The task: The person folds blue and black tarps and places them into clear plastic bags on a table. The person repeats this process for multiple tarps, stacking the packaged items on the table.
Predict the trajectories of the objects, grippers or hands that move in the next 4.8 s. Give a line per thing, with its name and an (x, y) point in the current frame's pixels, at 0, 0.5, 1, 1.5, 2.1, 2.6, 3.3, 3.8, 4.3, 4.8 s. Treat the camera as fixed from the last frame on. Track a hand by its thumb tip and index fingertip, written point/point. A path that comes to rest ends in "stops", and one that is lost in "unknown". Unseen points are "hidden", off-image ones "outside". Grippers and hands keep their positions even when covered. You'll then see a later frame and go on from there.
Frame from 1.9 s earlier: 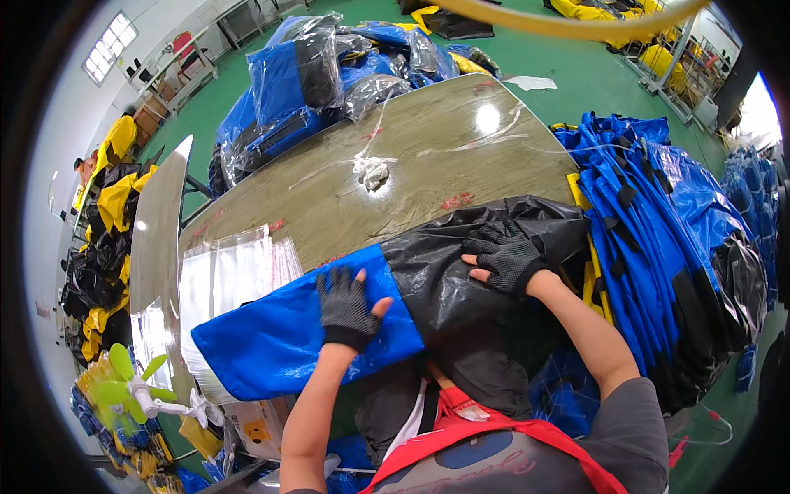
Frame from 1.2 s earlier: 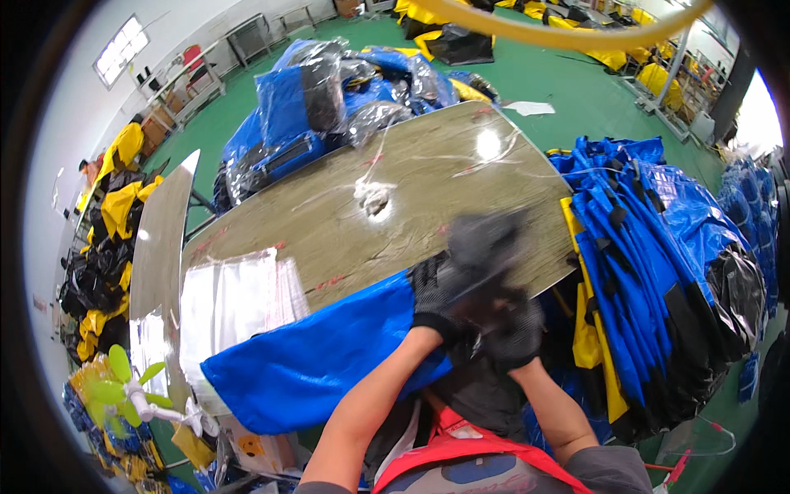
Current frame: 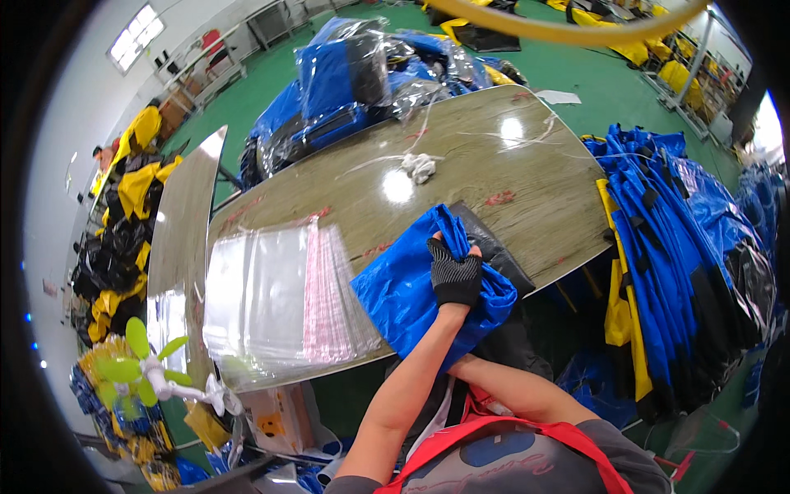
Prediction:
blue and black tarp: (434, 287) (441, 286) (458, 326) (491, 251) (510, 257) (517, 291) (451, 362) (451, 361) (441, 365) (437, 372)
clear plastic bag: hidden hidden hidden (271, 297) (267, 293) (335, 291) (412, 273) (441, 262) (428, 264) (420, 283)
left hand: (473, 248)/(438, 232) (503, 264)/(478, 231) (474, 269)/(475, 241) (453, 258)/(439, 262) (323, 255)/(320, 244) (419, 306)/(412, 279) (422, 345)/(423, 315) (409, 350)/(403, 324) (365, 334)/(351, 317) (393, 377)/(389, 369)
right hand: (413, 339)/(409, 320) (504, 328)/(498, 319) (505, 329)/(499, 298) (532, 276)/(524, 263) (553, 283)/(541, 268) (571, 303)/(554, 290) (486, 261)/(491, 267) (499, 307)/(498, 301) (498, 298)/(505, 292) (490, 371)/(504, 364)

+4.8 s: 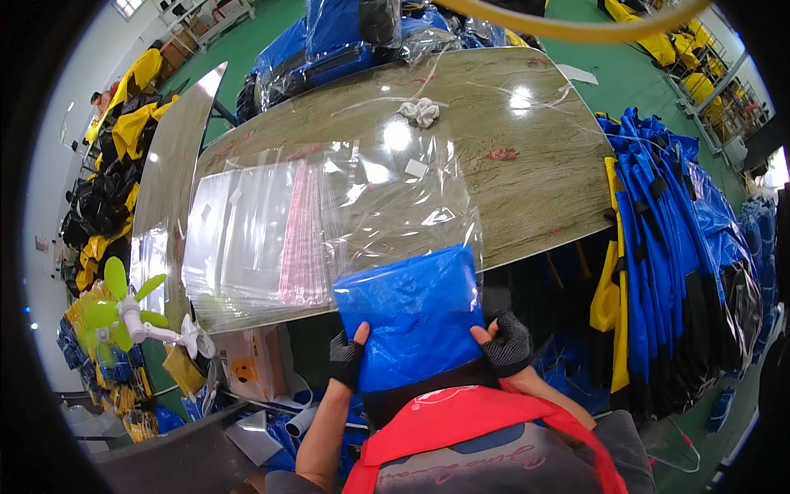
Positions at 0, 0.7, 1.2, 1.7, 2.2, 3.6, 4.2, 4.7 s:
blue and black tarp: (413, 327) (426, 334) (422, 329) (401, 243) (422, 220) (465, 373) (429, 308) (430, 305)
clear plastic bag: (405, 228) (419, 284) (418, 300) (367, 234) (424, 216) (477, 380) (420, 275) (420, 273)
left hand: (367, 327)/(365, 318) (355, 314)/(371, 308) (383, 333)/(384, 319) (431, 343)/(426, 314) (368, 268)/(347, 229) (170, 326)/(204, 300) (321, 184)/(343, 191) (330, 203)/(345, 201)
right hand: (468, 334)/(485, 328) (485, 279)/(471, 283) (473, 313)/(471, 291) (483, 308)/(487, 243) (520, 254)/(540, 171) (681, 256)/(652, 248) (346, 190)/(350, 186) (336, 195)/(337, 190)

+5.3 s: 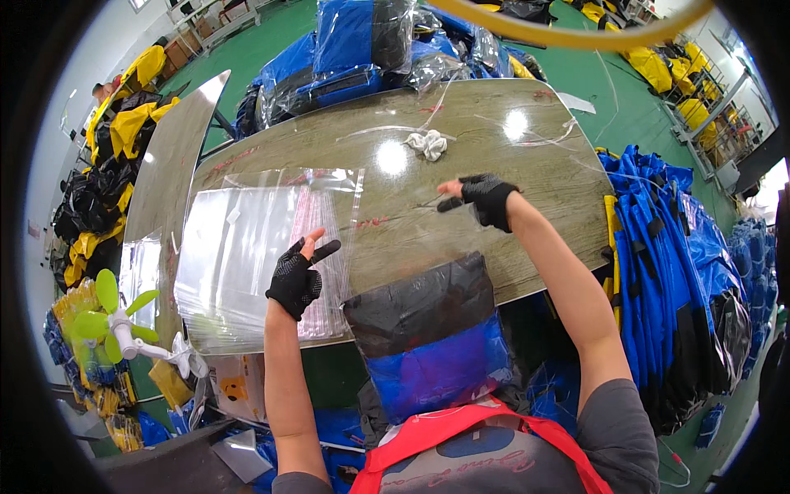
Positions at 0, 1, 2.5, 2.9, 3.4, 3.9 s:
blue and black tarp: (428, 340) (447, 335) (389, 25) stops
clear plastic bag: (423, 315) (447, 327) (389, 25) stops
blue and black tarp: (704, 253) (721, 284) (648, 354) (648, 307) (425, 260) (433, 243)
thin adhesive backing strip: (413, 210) (554, 153) (554, 153) hidden hidden hidden
left hand: (309, 239)/(323, 235) (372, 314)/(380, 301) (588, 293)/(559, 277) (416, 234)/(407, 217) (247, 291)/(246, 290) (265, 207)/(264, 216)
right hand: (452, 187)/(445, 188) (666, 209)/(674, 199) (462, 438)/(455, 433) (437, 426)/(424, 410) (549, 235)/(554, 217) (562, 186)/(572, 187)

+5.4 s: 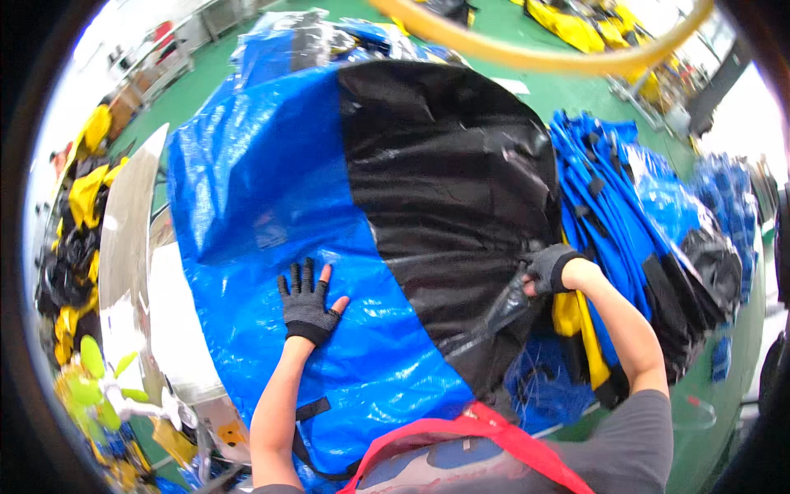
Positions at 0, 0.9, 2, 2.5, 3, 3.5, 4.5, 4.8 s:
blue and black tarp: (364, 247) (385, 347) (382, 329) (392, 340) (377, 299) (374, 309) (399, 297) (397, 288)
left hand: (341, 301)/(321, 267) (340, 350)/(334, 312) (419, 334)/(405, 292) (343, 373)/(321, 334) (393, 382)/(415, 346) (234, 428)/(230, 399) (445, 290)/(421, 249) (473, 264)/(450, 229)
right hand: (507, 283)/(504, 267) (478, 350)/(470, 337) (442, 232)/(460, 202) (487, 369)/(474, 335) (428, 252)/(435, 239) (443, 240)/(459, 235) (500, 223)/(505, 215) (540, 228)/(551, 218)

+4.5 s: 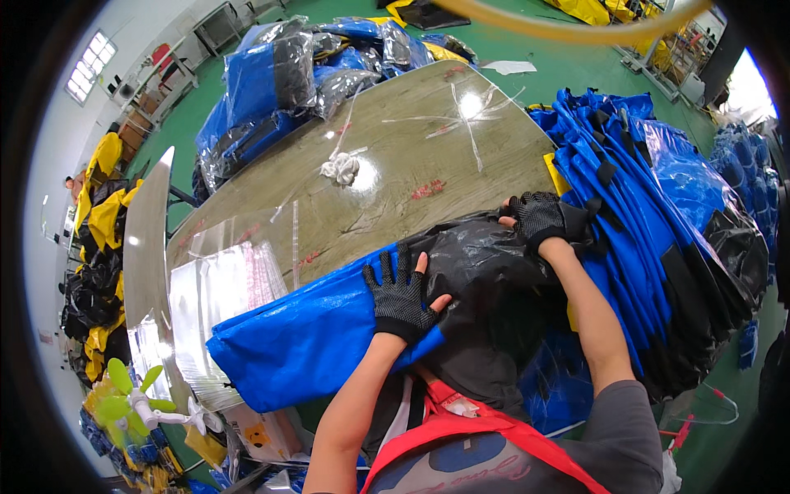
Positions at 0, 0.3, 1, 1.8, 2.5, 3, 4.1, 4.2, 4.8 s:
blue and black tarp: (401, 303) (395, 295) (337, 328) (344, 342) (385, 303) (413, 318) (438, 234) (440, 229) (438, 242)
clear plastic bag: hidden hidden hidden hidden hidden hidden (223, 318) (223, 318) (251, 297)
left hand: (447, 294)/(420, 252) (475, 265)/(449, 229) (366, 359)/(370, 336) (263, 396)/(267, 388) (431, 293)/(427, 259) (428, 281)/(422, 241) (395, 252)/(380, 245) (369, 208)/(362, 212) (309, 280)/(306, 261)
right hand: (504, 218)/(510, 208) (545, 223)/(556, 210) (404, 317)/(382, 295) (351, 340)/(345, 306) (365, 361)/(353, 341) (452, 348)/(448, 327) (481, 267)/(469, 247) (484, 269)/(475, 246) (498, 281)/(484, 260)

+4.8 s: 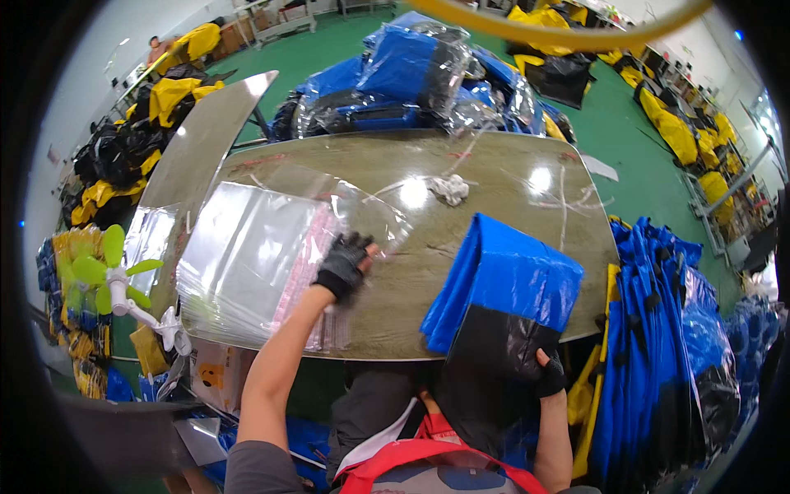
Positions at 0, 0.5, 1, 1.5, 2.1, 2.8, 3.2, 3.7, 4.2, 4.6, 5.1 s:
blue and black tarp: (506, 296) (484, 368) (485, 388) (452, 384) (475, 376) (401, 396) (396, 393) (399, 391) (411, 380) (406, 388) (400, 332)
clear plastic bag: (315, 253) (381, 280) (380, 292) (384, 287) (384, 293) (403, 298) (407, 288) (417, 306) (412, 329) (401, 352) (383, 320)
left hand: (370, 268)/(375, 249) (398, 308)/(405, 291) (393, 333)/(402, 306) (386, 324)/(395, 303) (384, 325)/(394, 306) (387, 375)/(398, 346) (371, 380)/(368, 350) (347, 385)/(351, 361) (365, 372)/(370, 359) (368, 401)/(363, 377) (398, 421)/(402, 388)
right hand: (539, 352)/(533, 330) (537, 398)/(527, 372) (539, 421)/(533, 390) (510, 417)/(508, 391) (532, 412)/(528, 385) (451, 311)/(457, 311) (447, 351)/(446, 338) (457, 393)/(459, 383) (463, 379)/(454, 364) (461, 394)/(460, 364) (512, 414)/(494, 350)

